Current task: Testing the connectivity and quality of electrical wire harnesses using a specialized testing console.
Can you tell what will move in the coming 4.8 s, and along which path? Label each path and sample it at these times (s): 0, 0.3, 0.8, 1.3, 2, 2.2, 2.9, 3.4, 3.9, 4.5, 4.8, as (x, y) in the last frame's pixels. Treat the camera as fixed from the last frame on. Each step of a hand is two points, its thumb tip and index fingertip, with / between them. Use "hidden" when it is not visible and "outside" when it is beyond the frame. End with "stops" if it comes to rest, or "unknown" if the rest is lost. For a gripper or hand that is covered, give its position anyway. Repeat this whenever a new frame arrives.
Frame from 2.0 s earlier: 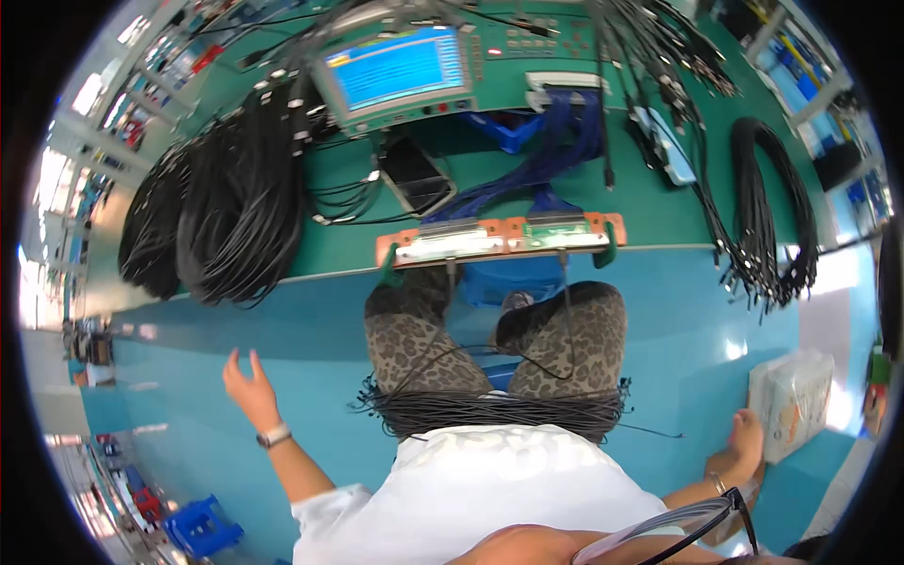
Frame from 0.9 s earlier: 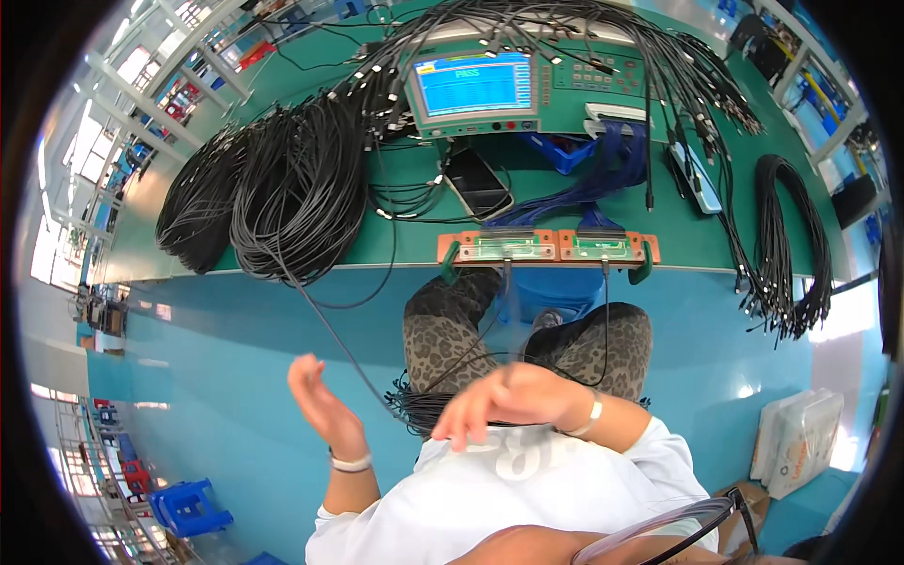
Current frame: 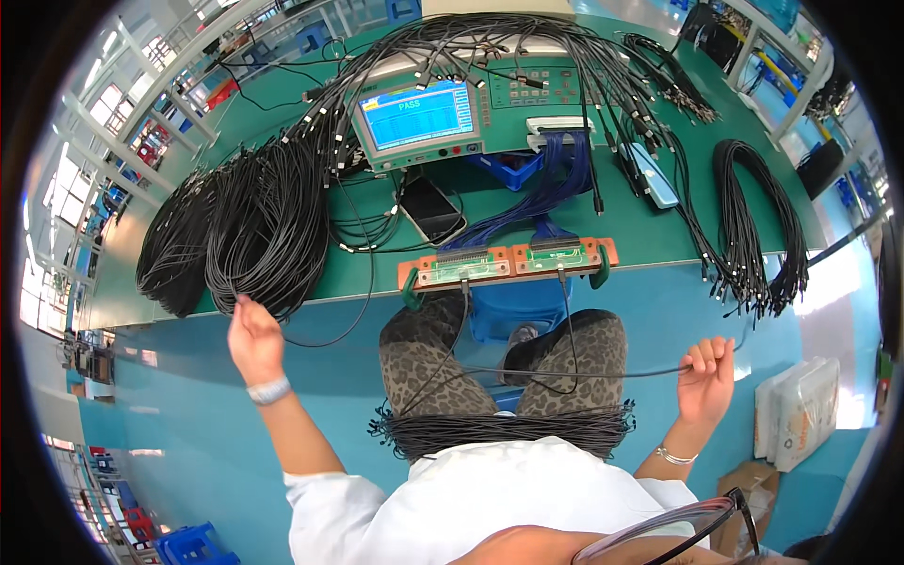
black cable with plugs: (480, 370) (480, 370) (480, 370) (480, 370) (494, 360) (495, 357) (498, 355) (497, 353) (504, 439) hidden hidden
black cable with plugs: (424, 371) (470, 347) (513, 403) (496, 416) (520, 409) (527, 407) (521, 405) (525, 403) (504, 421) stops
black cable with plugs: hidden hidden hidden hidden hidden hidden hidden hidden hidden (353, 341) (491, 497)
left hand: (236, 302)/(239, 298) (209, 269)/(210, 273) (196, 353)/(203, 347) (357, 347)/(358, 339) (455, 285)/(470, 299) (462, 307)/(474, 321) (459, 294)/(472, 309) (458, 288)/(471, 301) (311, 416)/(312, 413) (375, 387)/(398, 399) (225, 483)/(254, 477)
right hand: (737, 341)/(724, 356) (776, 361)/(765, 367) (772, 419)/(770, 403) (596, 286)/(580, 298) (560, 285)/(552, 303) (558, 286)/(549, 303) (560, 277)/(550, 297) (568, 285)/(559, 298) (725, 416)/(724, 412) (518, 449)/(468, 385) (789, 389)/(772, 413)

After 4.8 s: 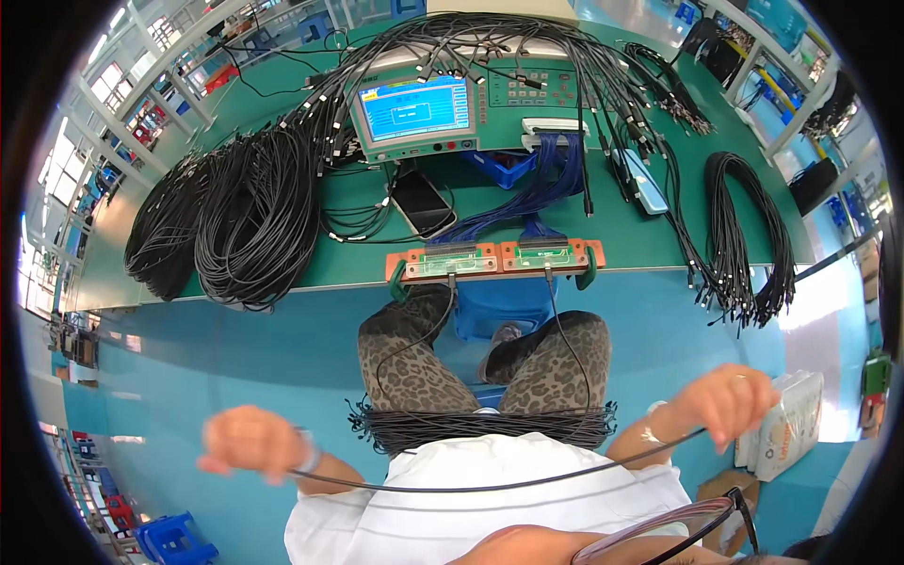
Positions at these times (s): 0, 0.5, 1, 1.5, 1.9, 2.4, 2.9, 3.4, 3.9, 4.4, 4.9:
black cable with plugs: (473, 489) (489, 425) (470, 355) (479, 358) (475, 363) (478, 373) (482, 370) (482, 370) (482, 370) (482, 370) (474, 362)
black cable with plugs: hidden hidden hidden hidden hidden hidden hidden (257, 249) (456, 431) (484, 414) (486, 419)
left hand: (206, 468)/(234, 463) (209, 381)/(215, 376) (426, 294)/(436, 306) (461, 294)/(475, 310) (448, 291)/(462, 309) (446, 285)/(463, 301) (305, 354)/(303, 354) (287, 271)/(301, 303) (178, 375)/(174, 375) (217, 376)/(225, 368) (432, 290)/(430, 299)
right hand: (773, 394)/(755, 416) (759, 394)/(750, 391) (556, 271)/(542, 281) (548, 286)/(536, 300) (550, 280)/(537, 293) (552, 277)/(537, 295) (719, 395)/(719, 389) (566, 357)/(547, 338) (772, 359)/(753, 386) (754, 388)/(748, 381) (560, 265)/(546, 276)

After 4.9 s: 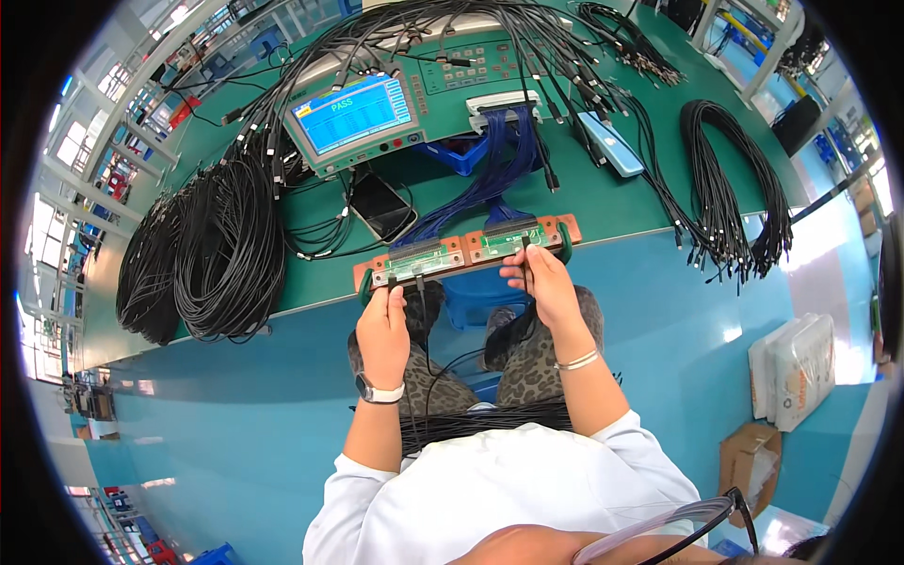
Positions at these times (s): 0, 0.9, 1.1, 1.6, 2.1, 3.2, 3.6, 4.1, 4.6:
black cable with plugs: (466, 356) (473, 336) (472, 348) (474, 346) (478, 343) hidden hidden hidden hidden
black cable with plugs: (480, 417) (477, 417) (470, 421) (468, 418) (470, 417) (435, 383) stops
black cable with plugs: hidden hidden hidden hidden hidden (216, 332) (229, 355) (422, 534) (478, 422)
left hand: (401, 296)/(402, 304) (425, 300)/(437, 315) (417, 298)/(429, 312) (416, 294)/(429, 310) (419, 293)/(432, 309) (210, 327)/(232, 338) (264, 366)/(281, 389) (177, 484)/(146, 445) (213, 413)/(216, 399)
right hand: (532, 247)/(520, 261) (526, 264)/(515, 280) (526, 263)/(512, 277) (525, 264)/(509, 282) (525, 263)/(511, 283) (703, 310)/(705, 300) (624, 355)/(588, 351) (784, 389)/(751, 441) (762, 371)/(760, 364)

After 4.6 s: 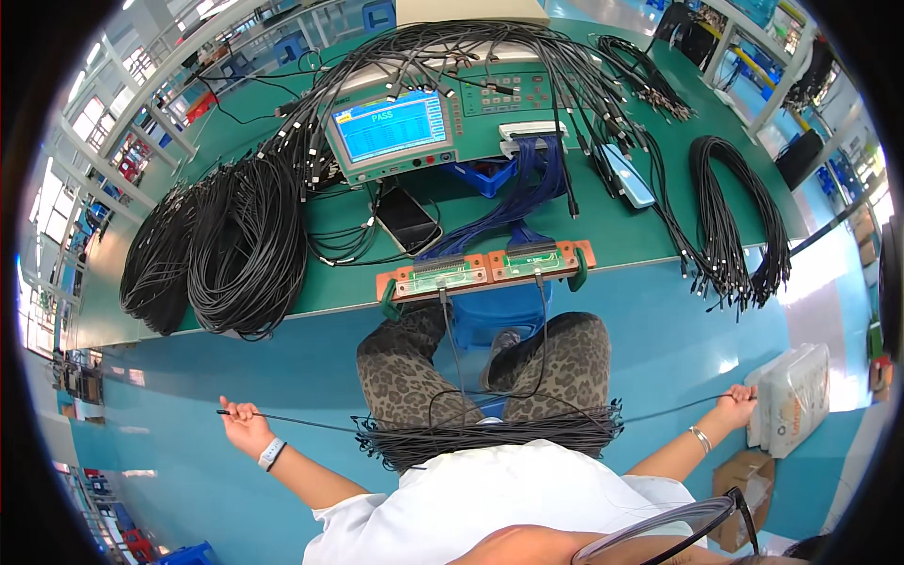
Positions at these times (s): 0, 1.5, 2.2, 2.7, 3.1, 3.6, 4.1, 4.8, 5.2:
black cable with plugs: (449, 394) (480, 392) (479, 389) (459, 390) (486, 438) hidden hidden hidden hidden
black cable with plugs: hidden hidden hidden hidden hidden (243, 273) (339, 339) (488, 451) (491, 407)
left hand: (215, 409)/(219, 395) (444, 307)/(456, 318) (440, 304)/(454, 314) (411, 320)/(422, 327) (299, 475)/(292, 478) (245, 275)/(241, 277) (443, 434)/(445, 424) (185, 412)/(188, 415) (214, 390)/(224, 385)
right hand: (759, 394)/(756, 387) (541, 286)/(532, 304) (542, 284)/(531, 299) (571, 297)/(562, 301) (672, 437)/(671, 436) (628, 338)/(627, 328) (524, 374)/(483, 384) (770, 369)/(764, 371) (746, 354)/(745, 340)

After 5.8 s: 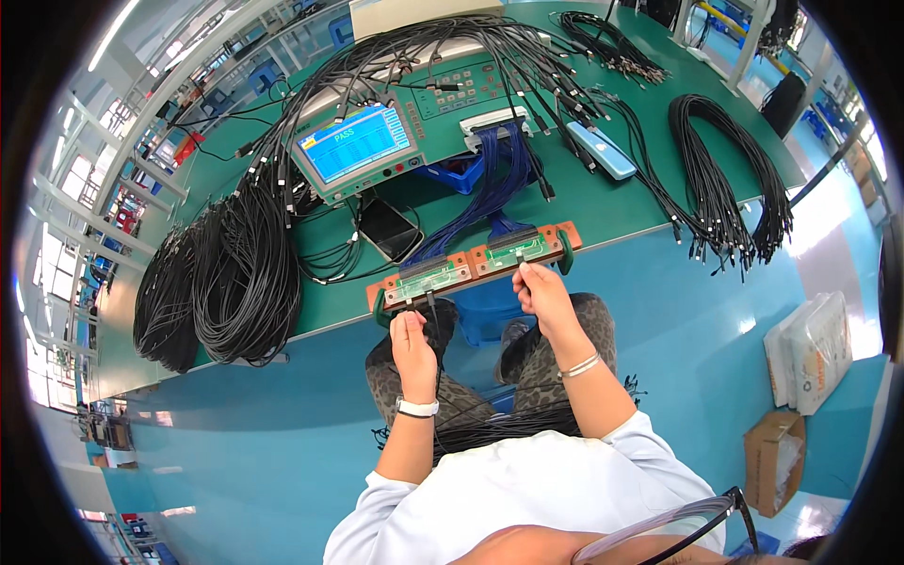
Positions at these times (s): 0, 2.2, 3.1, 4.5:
black cable with plugs: (487, 418) (497, 423) (507, 424) (507, 424)
right hand: (523, 269)/(514, 285) (525, 269)/(521, 290) (739, 337)/(746, 337) (724, 430)/(713, 444)

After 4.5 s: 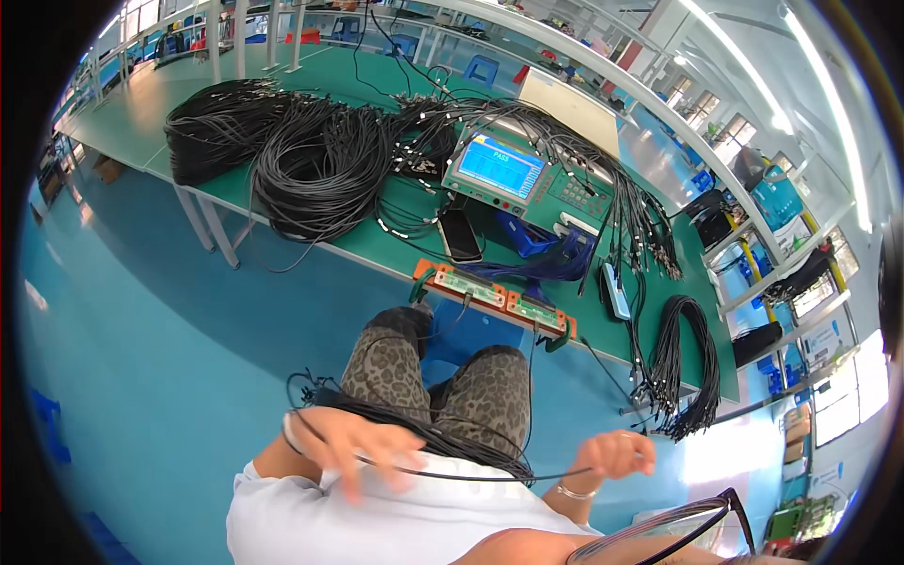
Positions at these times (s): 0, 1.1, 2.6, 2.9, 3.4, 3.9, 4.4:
black cable with plugs: (445, 438) (445, 438) (449, 437) (424, 468) hidden hidden hidden
black cable with plugs: (459, 476) (436, 441) (424, 409) stops
black cable with plugs: (282, 270) (282, 270) (282, 270) (282, 270) (265, 254) (466, 374) (453, 408)
left hand: (327, 459)/(367, 489) (442, 302)/(439, 319) (460, 307)/(465, 321) (412, 314)/(410, 328) (261, 251)/(283, 269) (224, 248)/(233, 274) (244, 271)/(256, 275)
right hand: (655, 464)/(648, 468) (546, 333)/(531, 338) (547, 357)/(549, 353) (624, 458)/(631, 448) (583, 388)/(560, 383) (696, 416)/(685, 427) (646, 446)/(641, 439)

